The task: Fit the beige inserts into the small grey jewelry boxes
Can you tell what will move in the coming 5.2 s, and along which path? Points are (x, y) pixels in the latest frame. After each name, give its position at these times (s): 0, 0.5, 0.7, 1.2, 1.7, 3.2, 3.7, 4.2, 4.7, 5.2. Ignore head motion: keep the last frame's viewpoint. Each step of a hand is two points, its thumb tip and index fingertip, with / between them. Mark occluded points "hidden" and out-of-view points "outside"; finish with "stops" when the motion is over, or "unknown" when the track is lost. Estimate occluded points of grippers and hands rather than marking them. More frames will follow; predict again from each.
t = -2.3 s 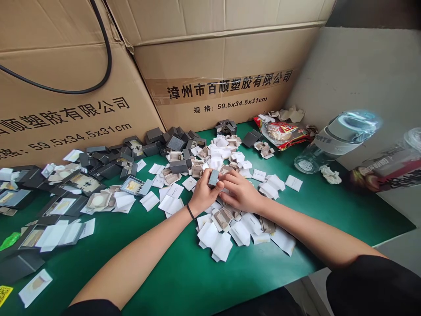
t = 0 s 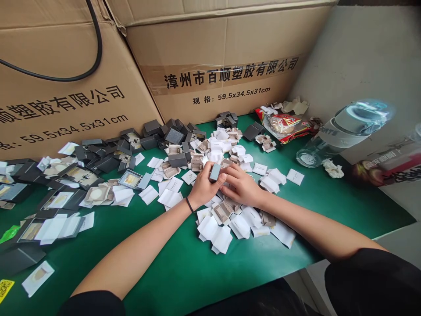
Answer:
small grey jewelry box: (215, 172) (215, 172) (215, 172) (216, 172) (216, 172) (214, 173) (218, 182) (219, 180) stops
left hand: (226, 174)/(220, 171) (225, 174)/(219, 171) (226, 175)/(219, 171) (226, 175)/(219, 171) (226, 175)/(220, 171) (225, 175)/(218, 170) (231, 192)/(225, 173) (229, 181)/(225, 168) stops
right hand: (221, 187)/(217, 183) (221, 187)/(217, 183) (221, 187)/(217, 182) (222, 187)/(217, 182) (221, 187)/(217, 183) (222, 185)/(217, 179) (225, 178)/(222, 174) (226, 174)/(223, 173) stops

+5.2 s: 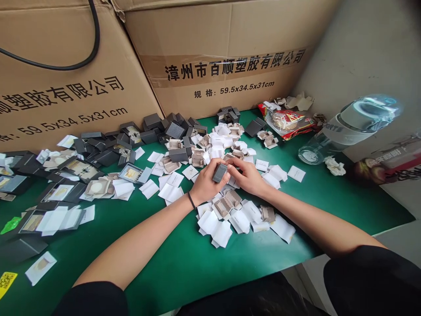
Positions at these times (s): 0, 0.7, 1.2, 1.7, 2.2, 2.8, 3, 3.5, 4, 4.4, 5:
small grey jewelry box: (220, 173) (220, 173) (220, 173) (220, 173) (220, 173) (220, 173) (220, 173) (220, 172) (221, 173) (222, 168) (228, 162)
left hand: (229, 175)/(226, 166) (228, 175)/(226, 167) (229, 176)/(226, 167) (228, 176)/(226, 167) (229, 175)/(226, 167) (229, 176)/(226, 167) (229, 176)/(226, 167) (230, 175)/(225, 167) (230, 176)/(226, 162) (226, 173)/(226, 160) (231, 177)/(228, 158)
right hand: (227, 167)/(224, 169) (228, 167)/(225, 170) (228, 167)/(225, 171) (229, 167)/(225, 171) (228, 167)/(225, 171) (229, 167)/(225, 171) (229, 167)/(225, 171) (228, 167)/(225, 169) (229, 166)/(227, 166) (232, 164)/(230, 164) (234, 160)/(233, 160)

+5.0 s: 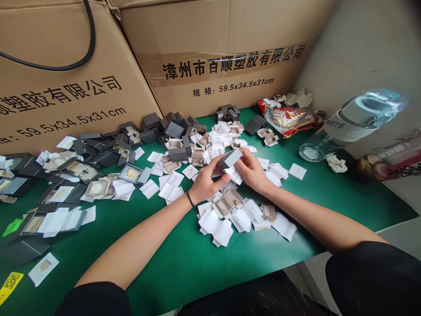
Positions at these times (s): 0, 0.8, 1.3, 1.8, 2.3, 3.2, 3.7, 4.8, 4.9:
small grey jewelry box: (228, 161) (222, 158) (220, 157) (224, 162) (219, 157) (233, 170) (232, 165) (190, 131) (185, 135)
left hand: (231, 176)/(228, 156) (227, 171)/(222, 163) (225, 172)/(221, 162) (228, 176)/(223, 169) (224, 167)/(221, 162) (233, 185)/(225, 163) (230, 180)/(223, 160) (191, 143)/(173, 128) (190, 146)/(177, 132)
right hand: (234, 158)/(233, 158) (233, 166)/(229, 163) (225, 178)/(222, 163) (222, 186)/(223, 175) (225, 175)/(224, 165) (229, 177)/(234, 177) (231, 163)/(228, 158) (228, 168)/(224, 154) (228, 168)/(223, 155)

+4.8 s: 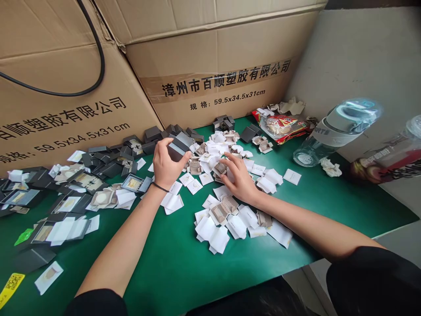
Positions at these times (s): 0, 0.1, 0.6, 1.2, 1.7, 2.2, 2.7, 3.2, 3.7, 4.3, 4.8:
small grey jewelry box: (180, 147) (178, 148) (177, 152) (181, 165) stops
small grey jewelry box: hidden hidden hidden hidden (172, 157) (180, 159) (174, 143) (203, 167) (214, 177) (211, 174) (209, 167)
left hand: (188, 154)/(172, 141) (188, 156)/(176, 144) (176, 150)/(171, 141) (168, 149)/(167, 142) (178, 156)/(178, 152) (184, 165)/(178, 152) (181, 153)/(170, 134) (199, 165)/(202, 168) (207, 174)/(222, 173) (204, 170)/(220, 166) (201, 162)/(217, 164)
right hand: (223, 175)/(219, 163) (223, 176)/(218, 164) (222, 178)/(216, 170) (221, 180)/(215, 174) (220, 180)/(215, 177) (221, 181)/(215, 176) (227, 173)/(219, 173) (229, 170)/(221, 169) (232, 173)/(221, 167) (229, 168)/(229, 158) (229, 167)/(230, 160)

